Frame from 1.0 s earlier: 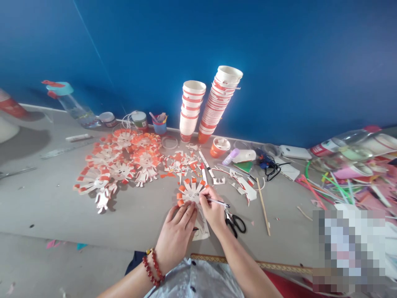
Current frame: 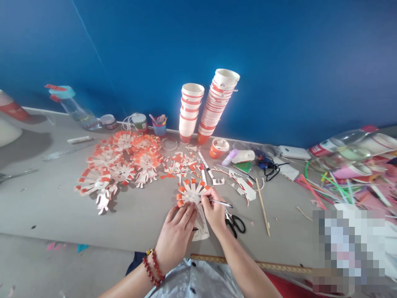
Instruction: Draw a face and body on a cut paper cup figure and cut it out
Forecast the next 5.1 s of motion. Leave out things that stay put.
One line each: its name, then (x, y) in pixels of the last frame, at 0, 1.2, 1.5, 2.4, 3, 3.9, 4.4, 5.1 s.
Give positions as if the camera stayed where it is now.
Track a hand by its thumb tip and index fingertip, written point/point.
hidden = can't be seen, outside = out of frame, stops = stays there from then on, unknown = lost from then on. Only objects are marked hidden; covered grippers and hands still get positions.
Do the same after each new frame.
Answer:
clear pen with black grip: (218, 202) (224, 234) (228, 239) (225, 245) (226, 251) (168, 189) (180, 171) (223, 238)
left hand: (194, 225)/(199, 210) (195, 231)/(190, 233) unknown
right hand: (205, 195)/(204, 200) (211, 229)/(212, 235) (211, 234)/(214, 238) (206, 242)/(211, 250) (212, 238)/(216, 260) (235, 195)/(222, 205) (213, 173)/(213, 177) (210, 231)/(202, 244)

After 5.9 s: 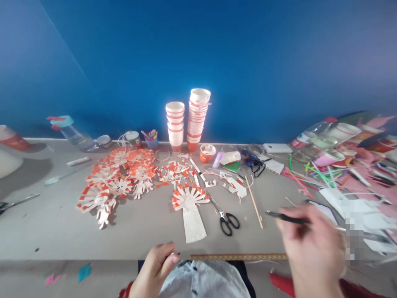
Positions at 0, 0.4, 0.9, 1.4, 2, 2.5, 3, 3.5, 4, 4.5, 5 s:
clear pen with black grip: (295, 219) (209, 204) (201, 200) stops
left hand: (181, 247)/(171, 264) (185, 226)/(193, 218) (187, 228)/(193, 219) stops
right hand: (287, 202)/(274, 209) (192, 199)/(191, 201) (190, 199)/(190, 201) (191, 198)/(191, 202) stops

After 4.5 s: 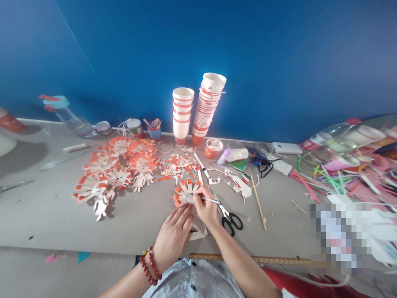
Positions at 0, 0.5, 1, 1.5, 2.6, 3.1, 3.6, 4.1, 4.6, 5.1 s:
clear pen with black grip: (208, 199) (206, 199) (210, 199) (209, 200) (211, 200) (209, 199) (211, 200) (210, 200) (213, 201) (226, 209)
right hand: (196, 194)/(196, 200) (195, 195)/(196, 200) (199, 194)/(198, 199) (198, 195)/(198, 199) (200, 194)/(199, 200) (199, 194)/(198, 199) (200, 194)/(200, 200) (200, 194)/(199, 200) (201, 194)/(201, 200) (207, 203)/(208, 205)

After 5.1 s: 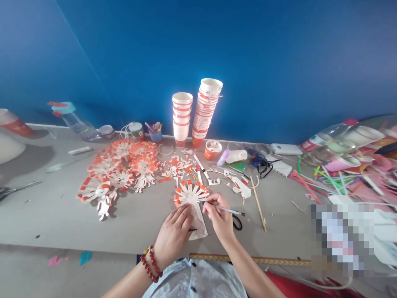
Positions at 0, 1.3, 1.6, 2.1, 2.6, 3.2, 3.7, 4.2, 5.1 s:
clear pen with black grip: (225, 209) (227, 239) (190, 193) (174, 174) (171, 180) stops
white marker: (198, 163) (198, 163) (198, 163) (197, 158) (219, 219) (228, 200) (211, 201) stops
left hand: (188, 226)/(195, 216) (221, 269)/(212, 265) (188, 202)/(179, 205) (172, 177)/(168, 172) (202, 230)/(198, 236) (195, 239)/(196, 236) (193, 228)/(192, 227) stops
right hand: (206, 203)/(207, 205) (217, 232)/(214, 250) (215, 191)/(211, 204) (203, 168)/(205, 168) (205, 220)/(207, 227) (213, 196)/(215, 201) (199, 197)/(198, 198) stops

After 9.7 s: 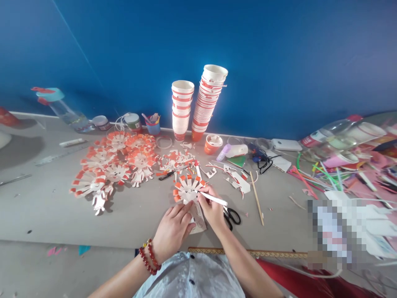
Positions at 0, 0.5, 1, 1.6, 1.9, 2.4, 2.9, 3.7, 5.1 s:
white marker: (213, 198) (209, 196) (208, 196) (210, 196) (209, 196) (209, 196) (210, 197) (219, 203) (221, 229)
left hand: (193, 222)/(192, 220) (193, 223)/(192, 222) (193, 223)/(191, 222) (193, 223)/(190, 222) (193, 223)/(190, 222) (193, 223)/(191, 222) (193, 223)/(191, 222) (193, 221)/(192, 217) (203, 244)/(199, 245)
right hand: (200, 193)/(199, 194) (198, 192)/(197, 194) (198, 192)/(197, 194) (198, 192)/(197, 194) (198, 192)/(197, 194) (198, 192)/(197, 194) (199, 193)/(198, 194) (204, 197)/(204, 198) (207, 220)/(208, 237)

